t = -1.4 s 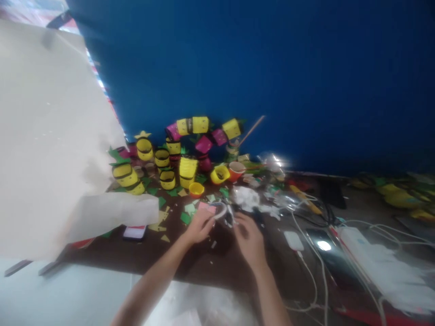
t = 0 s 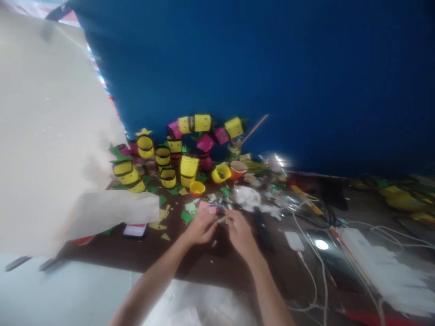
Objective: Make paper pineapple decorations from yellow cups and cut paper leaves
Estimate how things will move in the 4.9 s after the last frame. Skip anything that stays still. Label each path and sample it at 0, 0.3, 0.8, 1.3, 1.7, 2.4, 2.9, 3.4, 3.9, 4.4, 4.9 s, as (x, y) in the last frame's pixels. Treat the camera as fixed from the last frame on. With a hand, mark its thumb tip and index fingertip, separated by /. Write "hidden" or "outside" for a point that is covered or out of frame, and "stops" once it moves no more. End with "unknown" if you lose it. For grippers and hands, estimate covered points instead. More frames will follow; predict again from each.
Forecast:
white tape roll: (219, 214) (219, 213) (219, 214) (231, 232) (226, 233) stops
left hand: (215, 224)/(219, 222) (216, 222)/(220, 220) (215, 222)/(220, 220) (227, 240)/(231, 235) (208, 207)/(209, 207) (213, 207)/(211, 207) stops
right hand: (230, 218)/(224, 217) (230, 219)/(225, 218) (232, 219)/(229, 220) (245, 225)/(242, 221) (244, 227)/(241, 224) (227, 216)/(224, 214) (215, 207)/(213, 207) stops

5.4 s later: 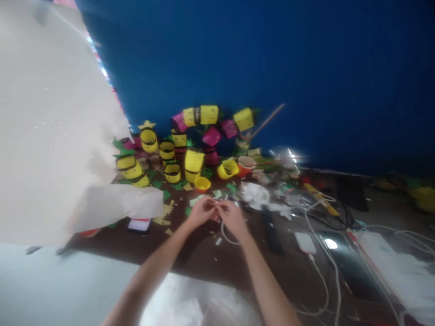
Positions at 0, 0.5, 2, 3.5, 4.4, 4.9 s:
white tape roll: (231, 231) (231, 231) (232, 221) (233, 211) (227, 212) (229, 211)
left hand: (218, 207)/(216, 204) (210, 202)/(212, 202) (221, 218)/(224, 214) (222, 213)/(224, 211) (220, 211)/(221, 206) (217, 207)/(217, 205)
right hand: (218, 206)/(216, 206) (218, 204)/(216, 206) (245, 220)/(243, 218) (243, 218)/(244, 216) (234, 227)/(235, 224) (241, 220)/(241, 214)

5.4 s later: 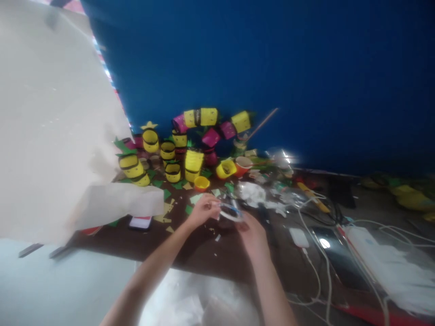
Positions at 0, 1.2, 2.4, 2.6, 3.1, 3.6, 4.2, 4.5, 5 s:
white tape roll: (230, 209) (230, 217) stops
left hand: (221, 210)/(220, 205) (231, 228)/(231, 226) (230, 228)/(231, 227) (230, 227)/(230, 226) (231, 225)/(231, 226) (231, 221)/(231, 225) (206, 200)/(206, 200) stops
right hand: (242, 215)/(241, 213) (239, 224)/(233, 221) (238, 222)/(233, 222) (238, 222)/(232, 221) (236, 222)/(231, 223) (240, 219)/(237, 219) (236, 225)/(234, 225) (235, 226)/(233, 226) (231, 224)/(229, 225)

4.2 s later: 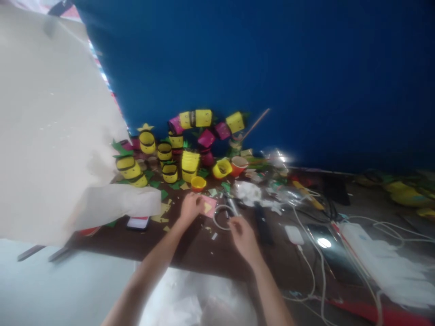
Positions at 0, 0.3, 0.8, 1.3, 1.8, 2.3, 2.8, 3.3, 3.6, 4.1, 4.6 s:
small yellow paper cutout: (206, 206) (206, 206) (206, 206) (206, 205) (206, 202) (207, 197) stops
right hand: (231, 223)/(229, 223) (230, 224)/(228, 224) (226, 222)/(225, 223) (223, 218)/(221, 219) (215, 196)/(214, 200) (211, 197)/(210, 197) stops

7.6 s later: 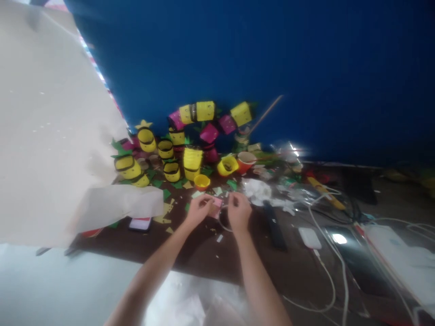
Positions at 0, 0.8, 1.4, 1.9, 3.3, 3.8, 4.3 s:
yellow pineapple cup: (228, 165) (228, 165) (228, 165) (228, 165) (234, 169) (237, 175) (235, 176)
left hand: (213, 200)/(215, 202) (213, 200)/(214, 204) (211, 204)/(213, 206) (214, 202)/(216, 203) (235, 173)/(212, 147) (237, 180)/(214, 148) (234, 181)/(211, 149)
right hand: (232, 195)/(229, 195) (219, 204)/(214, 201) (219, 205)/(213, 203) (218, 202)/(218, 202) (250, 191)/(250, 190) (247, 180)/(247, 179) (244, 180)/(243, 177)

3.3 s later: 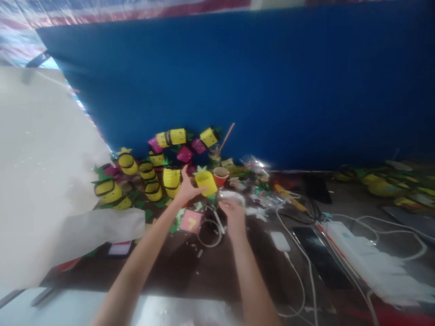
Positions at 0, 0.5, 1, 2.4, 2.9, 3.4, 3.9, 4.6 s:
yellow pineapple cup: (206, 184) (205, 189) (203, 190) (202, 191) (202, 191) (203, 194) (204, 197) (196, 195)
right hand: (219, 203)/(220, 202) (212, 193)/(214, 192) (210, 193)/(210, 191) (210, 193)/(211, 193) (211, 194)/(213, 194) (213, 192)/(218, 194) (213, 193)/(220, 196) (225, 203)/(222, 203)

